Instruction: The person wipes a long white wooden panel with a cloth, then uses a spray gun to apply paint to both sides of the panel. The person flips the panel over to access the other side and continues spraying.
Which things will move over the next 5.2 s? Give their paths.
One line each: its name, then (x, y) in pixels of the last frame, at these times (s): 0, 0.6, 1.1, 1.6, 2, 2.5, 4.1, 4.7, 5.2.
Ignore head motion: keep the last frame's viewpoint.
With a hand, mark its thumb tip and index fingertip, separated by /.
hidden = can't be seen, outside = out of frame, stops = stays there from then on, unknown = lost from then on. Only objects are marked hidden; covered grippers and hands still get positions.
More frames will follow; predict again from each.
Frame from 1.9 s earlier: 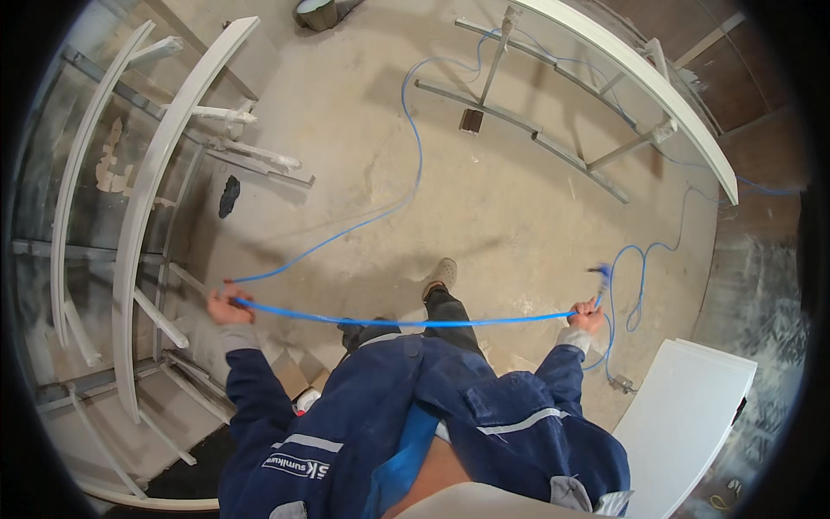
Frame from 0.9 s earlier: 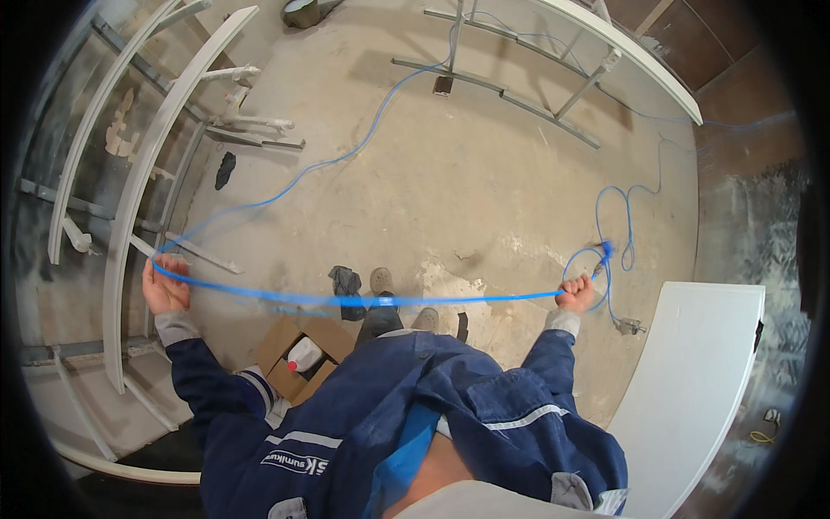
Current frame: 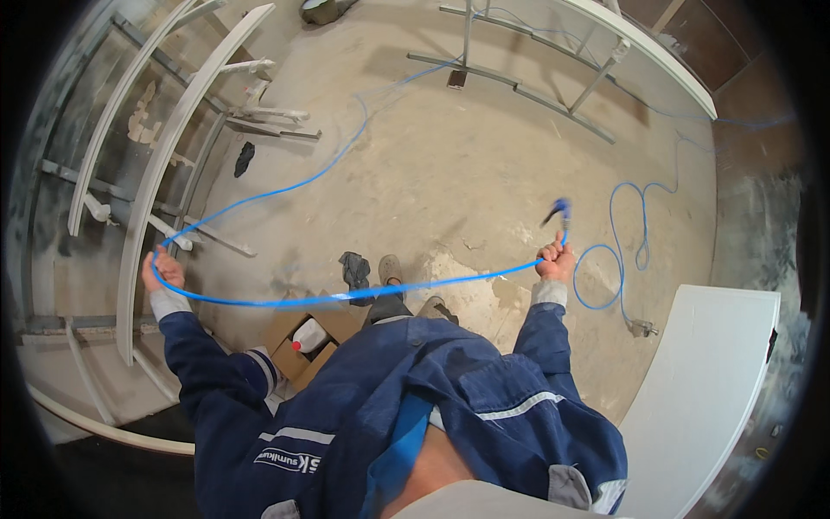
blue air blow gun with hose: (563, 211) (586, 262) (685, 136) (567, 83) (647, 88) (683, 85) (718, 120) (706, 83) (672, 53)
left hand: (151, 250)/(157, 248) (127, 195)/(133, 183) (362, 204)/(349, 202) (577, 118)/(572, 130) (638, 126)/(631, 126) (644, 62)/(641, 54) (698, 90)/(697, 82) (681, 71)/(677, 63) (619, 23)/(606, 10)
right hand: (564, 242)/(560, 237) (585, 264)/(585, 260) (650, 168)/(645, 163) (599, 130)/(600, 135) (646, 85)/(648, 90) (679, 84)/(677, 86) (721, 120)/(716, 123) (708, 82)/(708, 91) (676, 54)/(677, 63)

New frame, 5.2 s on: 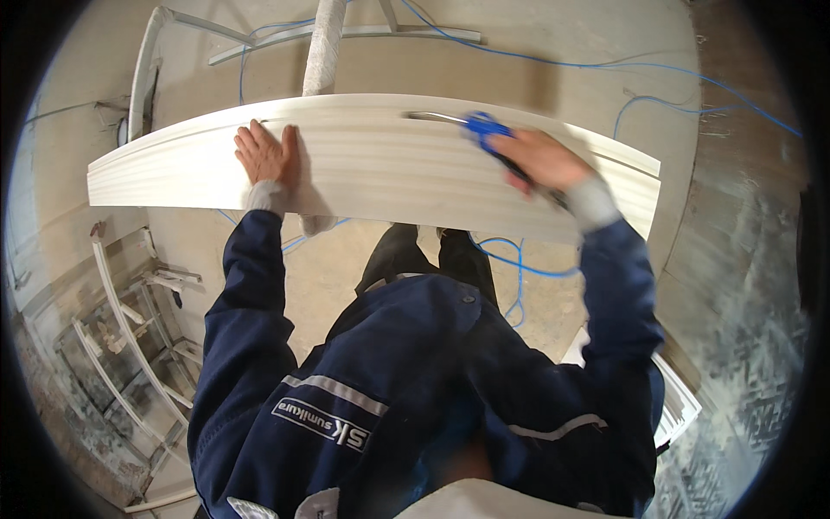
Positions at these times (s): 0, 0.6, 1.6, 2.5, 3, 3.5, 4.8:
blue air blow gun with hose: (486, 130) (466, 255) (331, 144) (366, 281) (342, 292) (313, 253) (203, 202)
left hand: (292, 127)/(252, 118) (341, 190)/(320, 152) (239, 122)/(232, 123) (272, 204)/(250, 181) (223, 186)/(252, 172) (254, 218)/(240, 181) (173, 172)/(166, 151)
right hand: (494, 140)/(504, 161) (470, 268)/(463, 273) (328, 159)/(345, 175) (359, 290)/(361, 294) (337, 302)/(344, 311) (312, 264)/(326, 282) (197, 210)/(210, 225)

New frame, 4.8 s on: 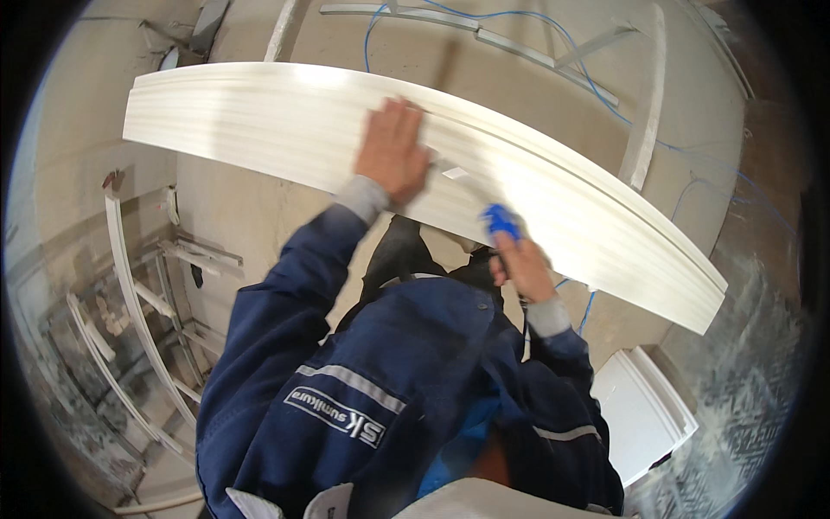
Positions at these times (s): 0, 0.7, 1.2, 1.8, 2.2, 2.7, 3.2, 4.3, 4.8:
blue air blow gun with hose: (501, 223) (528, 329) (441, 298) (307, 235) (331, 225) (302, 144) (197, 98) (219, 78) (142, 103)
left hand: (424, 150)/(417, 112) (455, 242)/(477, 208) (429, 213)/(446, 184) (223, 149)/(208, 120) (273, 148)/(272, 112) (225, 101)/(227, 83) (172, 92)/(175, 83) (179, 83)/(184, 69) (139, 102)/(143, 100)
right hand: (501, 235)/(498, 255) (523, 332)/(501, 343) (434, 304)/(420, 309) (296, 248)/(307, 256) (326, 230)/(319, 242) (297, 148)/(300, 174) (191, 102)/(201, 123) (212, 77)/(220, 99) (138, 109)/(149, 114)

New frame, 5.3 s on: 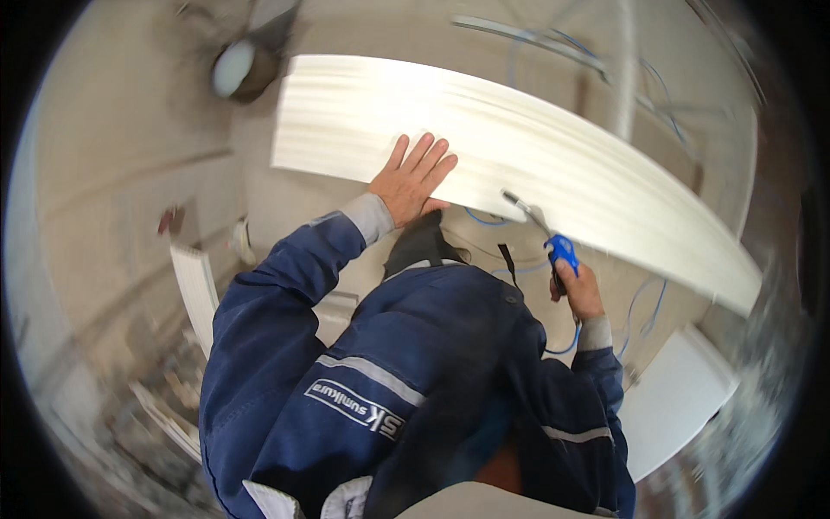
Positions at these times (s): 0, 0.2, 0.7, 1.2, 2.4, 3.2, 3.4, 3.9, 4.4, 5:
blue air blow gun with hose: (560, 252) (552, 293) (570, 268) (457, 227) (552, 280) (584, 336) (616, 367) (660, 399) (560, 335) (431, 321)
left hand: (442, 207)/(450, 157) (523, 221)/(551, 187) (605, 224)/(628, 208) (423, 165)/(454, 153) (564, 207)/(604, 180) (606, 237)/(638, 201) (633, 327)/(661, 304) (550, 372)/(542, 369) (480, 434)/(468, 426) (400, 381)/(393, 381)
right hand: (559, 260)/(554, 275) (552, 307)/(542, 321) (586, 305)/(565, 306) (469, 267)/(451, 279) (576, 335)/(569, 329) (602, 358)/(598, 356) (626, 372)/(617, 366) (667, 389)/(666, 378) (553, 339)/(549, 337) (522, 309)/(520, 306)

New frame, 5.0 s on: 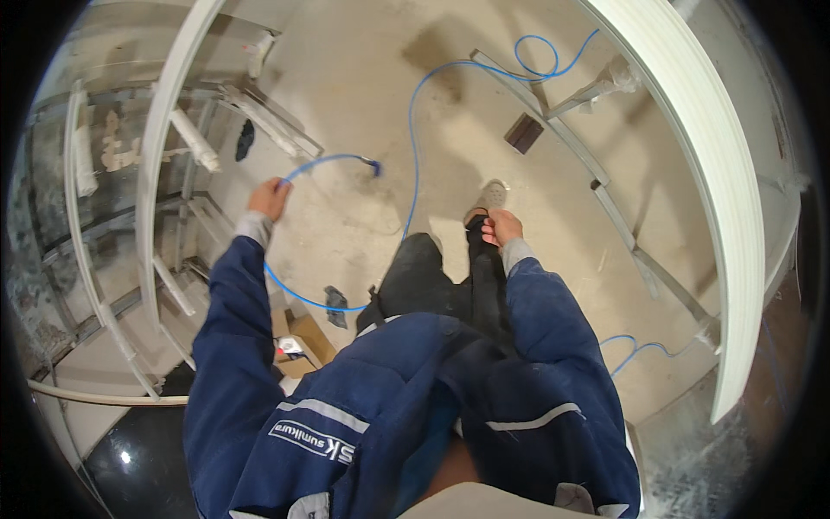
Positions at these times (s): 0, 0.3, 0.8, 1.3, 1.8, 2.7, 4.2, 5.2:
blue air blow gun with hose: (375, 167) (301, 123) (369, 152) (380, 155) hidden hidden hidden hidden
dark brown sanding block: (523, 132) (523, 132) (523, 132) (514, 142) (556, 218) (575, 206) (633, 86) (641, 105)
long white wooden panel: (713, 136) (713, 136) (713, 136) (713, 136) (713, 136) (713, 136) (654, 71) (651, 77)
left hand: (289, 183)/(284, 187) (274, 164)/(271, 167) (341, 245)/(337, 247) (383, 213)/(378, 213) outside/(515, 8) (573, 172)/(561, 187) outside outside
right hand: (490, 210)/(489, 211) (542, 212)/(546, 215) (512, 156)/(534, 165) (514, 144)/(513, 159) (554, 230)/(548, 223) (646, 252)/(639, 278) (669, 133)/(663, 120) (675, 119)/(670, 114)

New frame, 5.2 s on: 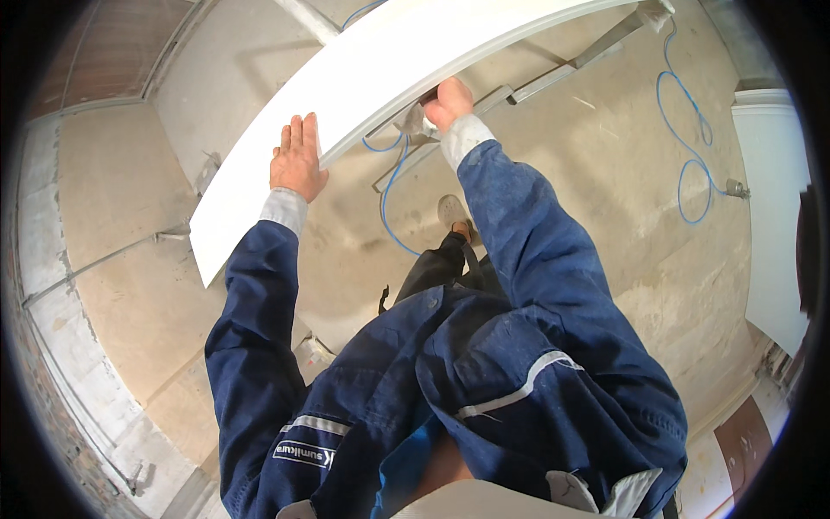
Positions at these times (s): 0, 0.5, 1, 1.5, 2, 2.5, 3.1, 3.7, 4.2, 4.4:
dark brown sanding block: (427, 96) (436, 98) (484, 74) (458, 84) (424, 100) (402, 109) stops
long white wooden panel: (396, 58) (407, 48) (444, 20) (407, 47) (403, 47) (399, 47) (401, 47) (441, 22) stops
left hand: (315, 171)/(309, 115) (322, 170)/(311, 116) (326, 172)/(310, 116) (322, 166)/(311, 117) (320, 170)/(312, 113) (320, 166)/(314, 109) (326, 162)/(316, 107) (331, 164)/(308, 113) (487, 149)/(461, 108) (534, 202)/(512, 195)
right hand: (437, 63)/(433, 63) (446, 74)/(435, 73) (514, 61)/(484, 70) (480, 67)/(468, 73) (439, 91)/(435, 78) (440, 92)/(429, 83) (448, 85)/(439, 77) (534, 229)/(549, 235) (612, 243)/(608, 258) (672, 204)/(665, 212)

